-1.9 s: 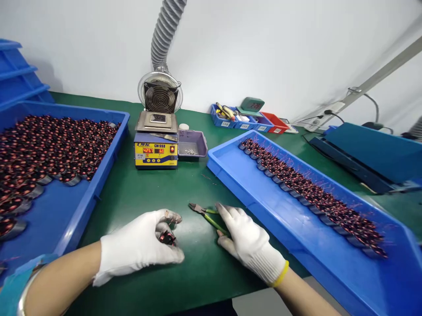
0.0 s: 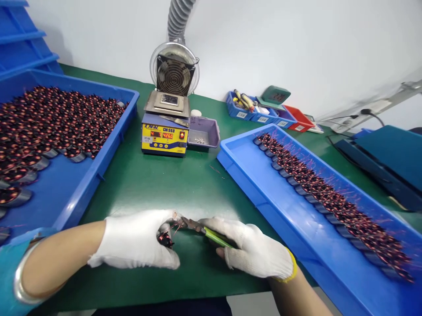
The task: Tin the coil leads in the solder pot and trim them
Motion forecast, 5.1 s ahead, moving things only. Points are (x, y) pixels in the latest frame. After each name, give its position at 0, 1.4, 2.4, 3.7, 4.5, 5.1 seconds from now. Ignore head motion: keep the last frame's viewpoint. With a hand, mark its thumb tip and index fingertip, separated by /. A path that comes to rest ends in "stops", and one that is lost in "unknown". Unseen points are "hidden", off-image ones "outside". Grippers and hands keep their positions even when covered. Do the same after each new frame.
green-handled wire cutters: (210, 233) (223, 207) stops
copper-wound coil: (166, 235) (169, 215) (274, 134) hidden hidden hidden
copper-wound coil: hidden hidden hidden outside (137, 189) (185, 191)
left hand: (178, 260)/(180, 238) (180, 225)/(170, 182) (182, 209)/(170, 175) (20, 208)/(3, 196) (162, 191)/(142, 194) (189, 174)/(194, 168)
right hand: (224, 251)/(200, 225) (163, 235)/(173, 220) (275, 128)/(270, 131) (171, 197)/(175, 200) (162, 218)/(170, 176) (172, 211)/(179, 175)

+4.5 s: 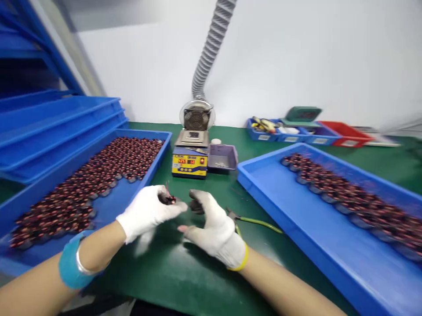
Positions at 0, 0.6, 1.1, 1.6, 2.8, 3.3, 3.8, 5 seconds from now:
copper-wound coil: (167, 199) (201, 204) (209, 170) (193, 119) hidden (193, 121) (201, 116) hidden
left hand: (183, 202)/(171, 204) (203, 189)/(210, 186) (179, 168)/(189, 171) (205, 203)/(201, 188) (205, 208)/(202, 190) (205, 209)/(202, 190) (205, 209)/(202, 190) (114, 171)/(114, 161)
right hand: (184, 225)/(190, 192) (191, 218)/(197, 192) (199, 175)/(207, 162) (188, 119)/(197, 116) unknown

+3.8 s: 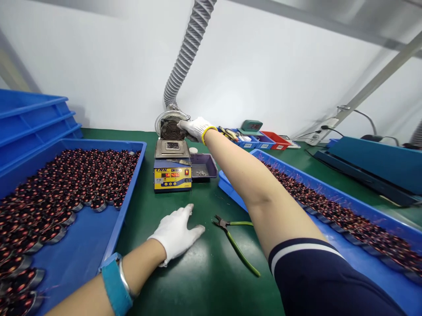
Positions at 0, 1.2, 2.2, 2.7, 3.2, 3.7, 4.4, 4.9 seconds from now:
copper-wound coil: hidden hidden (92, 236) (132, 223) (195, 217) (191, 231) (191, 235) (196, 222)
left hand: (202, 225)/(192, 204) (79, 205)/(74, 190) (100, 243)/(94, 233) (152, 219)/(132, 218) (199, 225)/(191, 203) (189, 214)/(193, 203) (161, 198)/(151, 215) (162, 197)/(152, 216)
right hand: (178, 122)/(182, 128) (248, 167)/(268, 161) (188, 228)/(185, 201) (179, 258)/(181, 217) (194, 229)/(191, 204) (187, 244)/(188, 221) (190, 254)/(186, 224) (194, 236)/(191, 211)

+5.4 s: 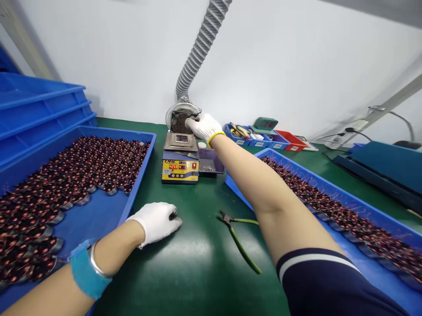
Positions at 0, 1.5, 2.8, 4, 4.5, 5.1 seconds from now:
copper-wound coil: hidden hidden (115, 177) hidden (185, 126) (195, 119)
left hand: (180, 218)/(175, 216) (180, 218)/(176, 214) (127, 182)/(117, 184) (185, 214)/(178, 206) (184, 216)/(178, 208) (185, 215)/(178, 204)

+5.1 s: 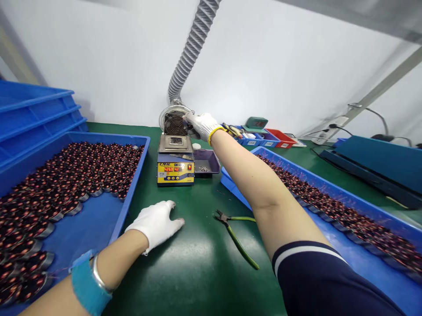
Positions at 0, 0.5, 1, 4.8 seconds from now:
copper-wound coil: (188, 121) (253, 144) (248, 165) hidden
copper-wound coil: hidden hidden (88, 175) (178, 129)
left hand: (182, 218)/(175, 207) (182, 217)/(174, 205) (99, 174)/(92, 167) (181, 216)/(175, 201)
right hand: (183, 112)/(185, 121) (246, 146)/(248, 141) (244, 167)/(248, 165) (173, 126)/(178, 126)

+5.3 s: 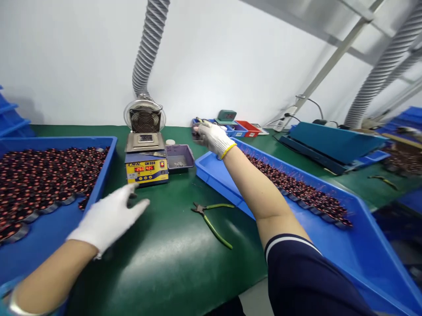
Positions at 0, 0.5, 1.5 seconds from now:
copper-wound coil: (198, 133) (225, 156) hidden
copper-wound coil: hidden (61, 197) (125, 193)
left hand: (147, 197)/(136, 183) (68, 207)/(54, 204) (139, 193)/(116, 174)
right hand: (201, 129)/(200, 129) (220, 159)/(227, 157) (121, 201)/(122, 182)

